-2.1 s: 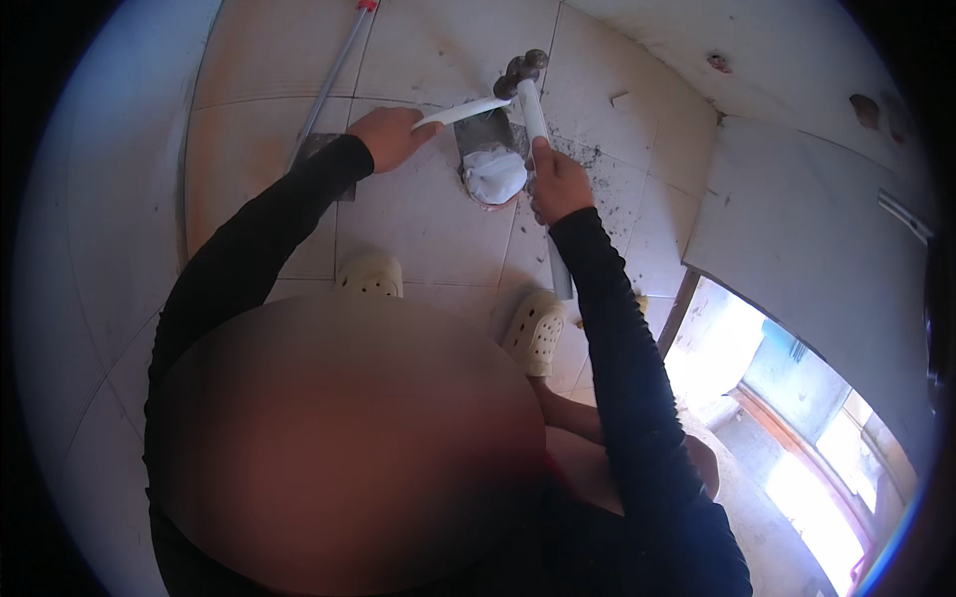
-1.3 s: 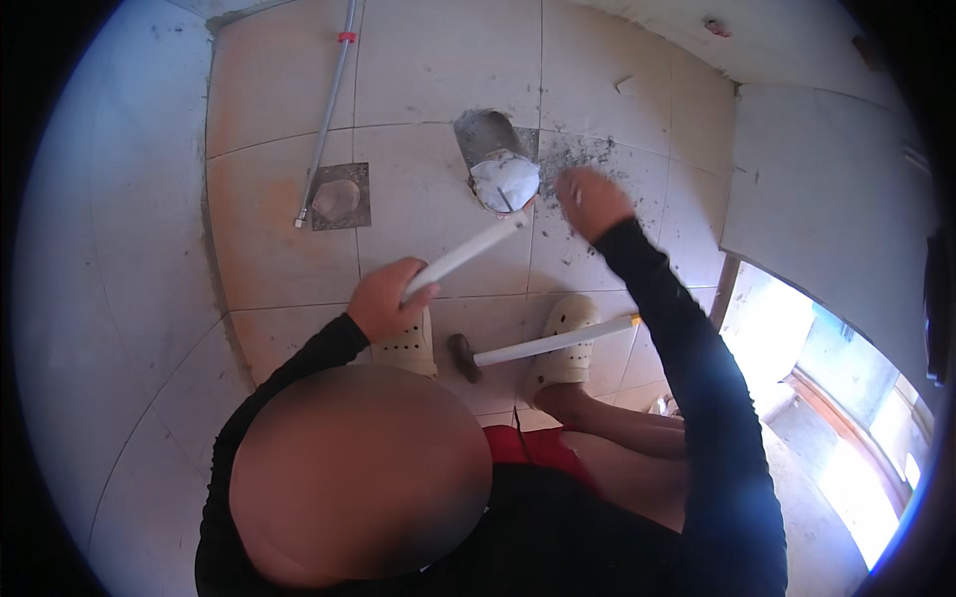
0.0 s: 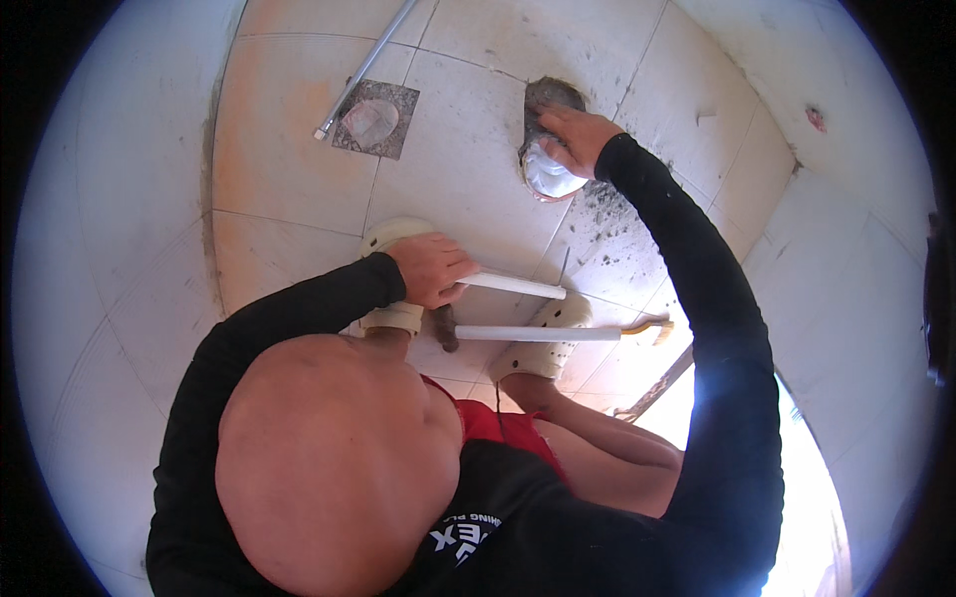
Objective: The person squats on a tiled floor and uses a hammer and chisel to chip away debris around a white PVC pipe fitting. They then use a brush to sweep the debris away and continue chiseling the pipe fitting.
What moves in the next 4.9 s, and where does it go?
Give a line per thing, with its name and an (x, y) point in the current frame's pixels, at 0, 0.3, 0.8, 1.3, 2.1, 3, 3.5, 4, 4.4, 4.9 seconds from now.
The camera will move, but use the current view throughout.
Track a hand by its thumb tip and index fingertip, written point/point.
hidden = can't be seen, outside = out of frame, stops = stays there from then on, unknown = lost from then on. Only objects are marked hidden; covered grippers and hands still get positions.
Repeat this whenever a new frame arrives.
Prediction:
right hand: (544, 135)/(545, 120) (541, 132)/(540, 115) (547, 133)/(539, 106) (551, 126)/(545, 95) (528, 137)/(528, 92) (524, 147)/(528, 81) (535, 150)/(549, 93) (538, 148)/(550, 84) (528, 156)/(551, 94) (530, 168)/(547, 95)

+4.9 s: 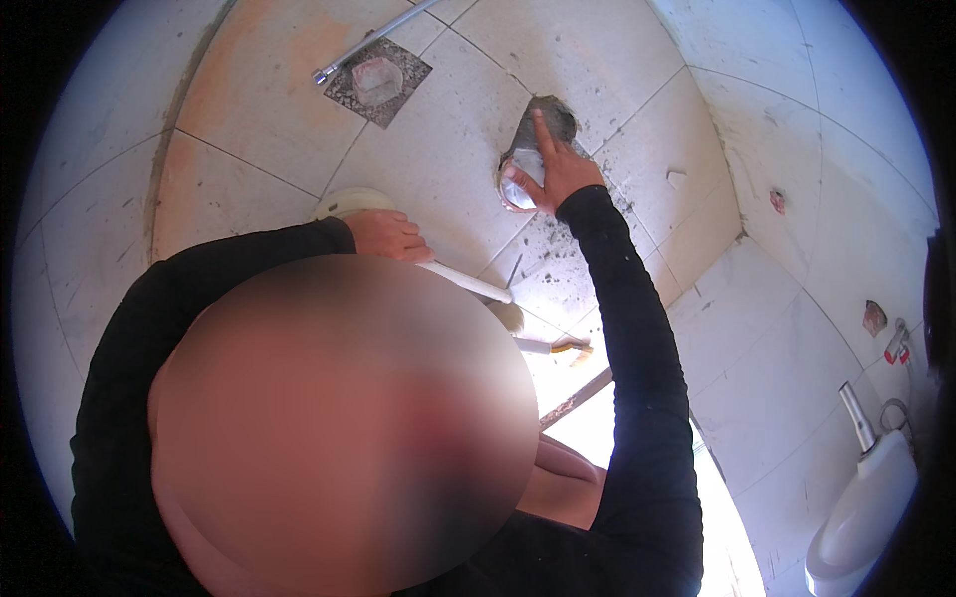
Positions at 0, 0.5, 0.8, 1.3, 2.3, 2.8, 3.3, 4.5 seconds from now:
right hand: (505, 174)/(542, 111) (506, 168)/(540, 120) (519, 149)/(550, 127) (566, 178)/(587, 148) (520, 153)/(554, 111) (516, 156)/(548, 107) (511, 157)/(543, 120) (521, 158)/(545, 112)

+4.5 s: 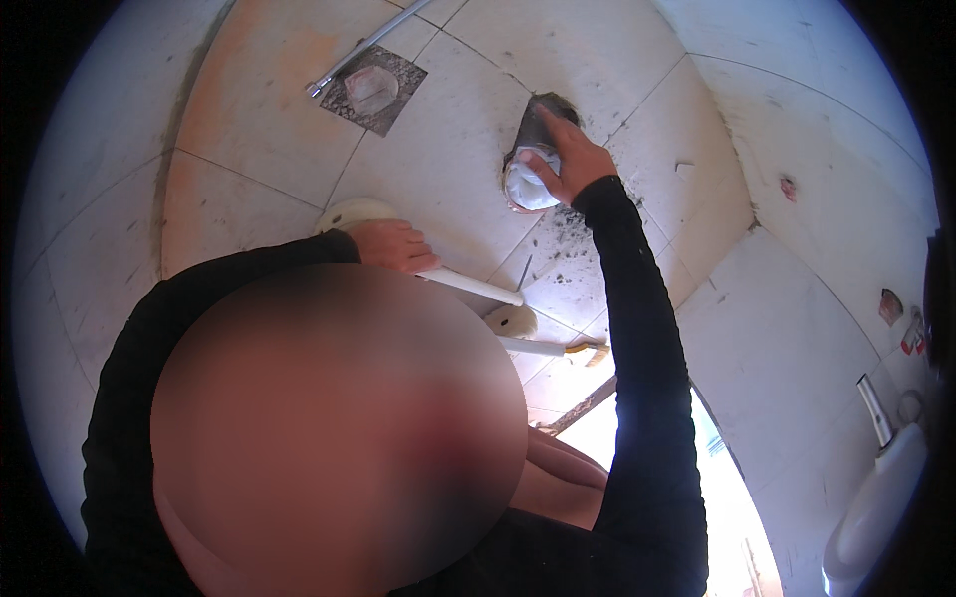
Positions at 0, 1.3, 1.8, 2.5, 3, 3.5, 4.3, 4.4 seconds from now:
small debris fragment: hidden hidden hidden hidden hidden (622, 190) (578, 45) (579, 43)
right hand: (524, 158)/(546, 110) (518, 163)/(545, 121) (505, 151)/(547, 142) (454, 102)/(474, 61) (565, 132)/(608, 108) (614, 175)/(618, 178) (563, 37)/(572, 42) (561, 36)/(570, 40)

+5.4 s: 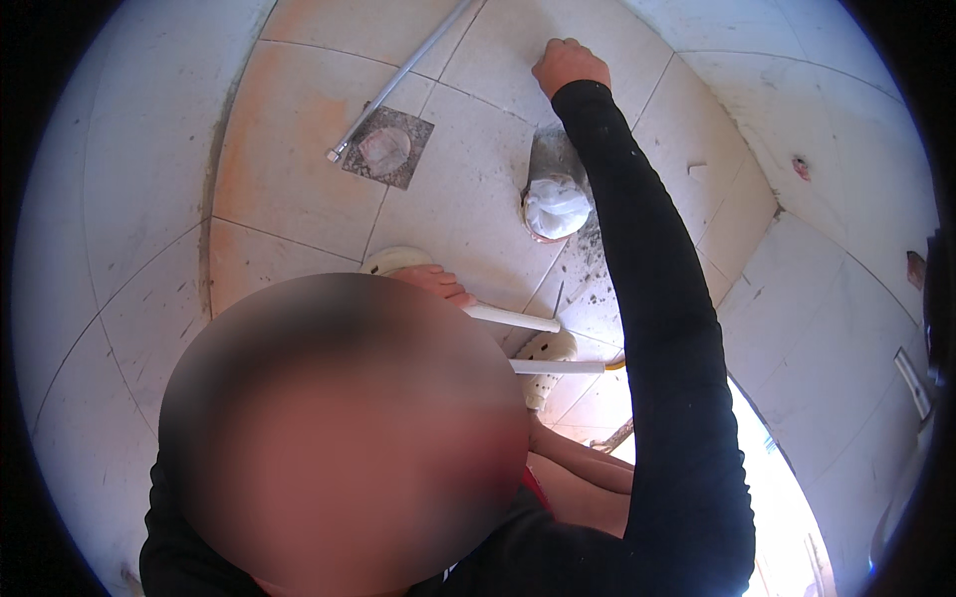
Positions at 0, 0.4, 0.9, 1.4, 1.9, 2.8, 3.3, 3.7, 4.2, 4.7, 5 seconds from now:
chisel with white pipe handle: (505, 316) (507, 316) (509, 317) (505, 314) (490, 312) (476, 310) (482, 311) (486, 311) (501, 313) (499, 310) (489, 304)
left hand: (458, 320)/(471, 303) (459, 320)/(472, 301) (459, 321)/(471, 303) (460, 319)/(470, 301) (461, 318)/(473, 298) (460, 318)/(473, 299) (458, 318)/(470, 300) (458, 318)/(469, 300) (462, 318)/(472, 300) (453, 311)/(466, 296) (444, 305)/(454, 289)
right hand: (547, 58)/(555, 56) (564, 70)/(579, 69) (677, 197)/(677, 204) (542, 199)/(563, 175) (459, 183)/(514, 153) (422, 185)/(453, 141) (440, 160)/(462, 120) (459, 129)/(482, 94) (590, 169)/(594, 159) (576, 185)/(581, 175) (654, 307)/(658, 299)

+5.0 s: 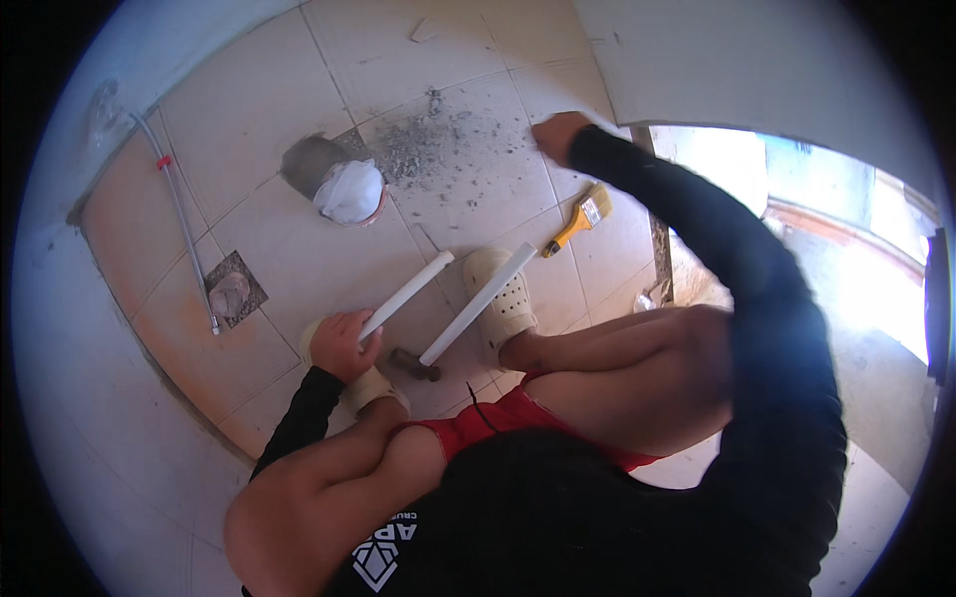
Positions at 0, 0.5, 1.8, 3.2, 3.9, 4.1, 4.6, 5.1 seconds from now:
chisel with white pipe handle: (403, 296) (358, 315) (348, 354) (355, 344) stops
yellow paintbrush: (581, 218) (577, 219) (391, 109) (370, 143) (415, 118) (379, 79) (431, 59) (465, 96)
left hand: (374, 331)/(368, 314) (327, 361)/(320, 340) (329, 402)/(310, 387) (332, 384)/(306, 368) (327, 383)/(302, 367) (323, 376)/(300, 361) (325, 371)/(300, 358) (341, 376)/(316, 361)
right hand: (541, 146)/(537, 137) (556, 225)/(564, 238) (408, 87)/(400, 86) (412, 144)/(395, 136) (443, 111)/(430, 99) (402, 73)/(394, 63) (449, 52)/(439, 48) (489, 82)/(485, 76)

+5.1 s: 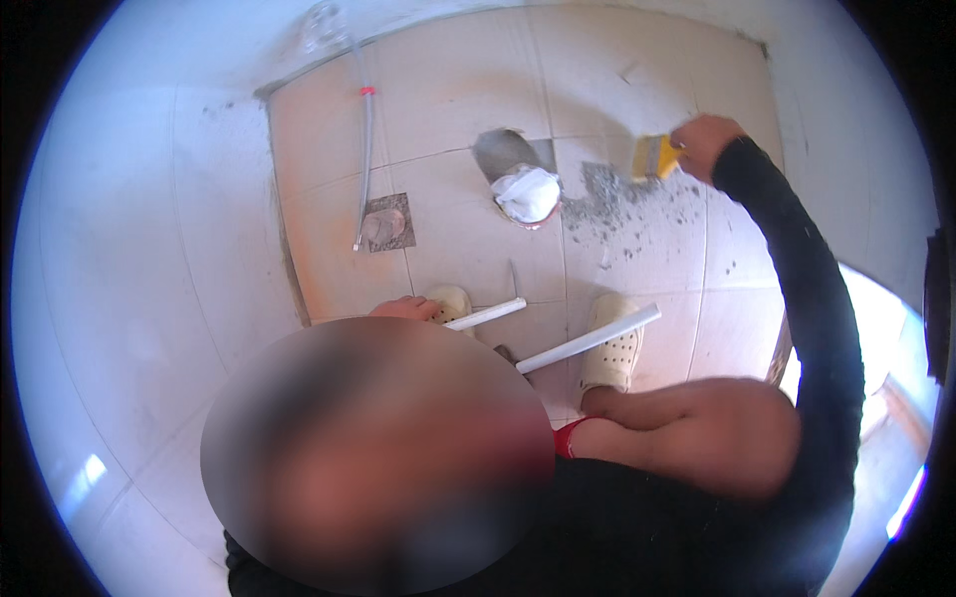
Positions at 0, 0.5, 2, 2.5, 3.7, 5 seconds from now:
chisel with white pipe handle: (480, 316) (483, 315) hidden hidden hidden (535, 306)
yellow paintbrush: (657, 155) (429, 114) (610, 182) (668, 245) (656, 251) (470, 168)
left hand: (447, 339)/(433, 316) (509, 315)/(471, 308) (507, 316)/(474, 319) (504, 289)/(514, 283) (529, 260)/(527, 249) (519, 332)/(510, 315)
right hand: (682, 151)/(680, 144) (462, 98)/(461, 91) (638, 194)/(639, 187) (685, 277)/(693, 265) (671, 273)/(668, 265) (474, 201)/(486, 188)

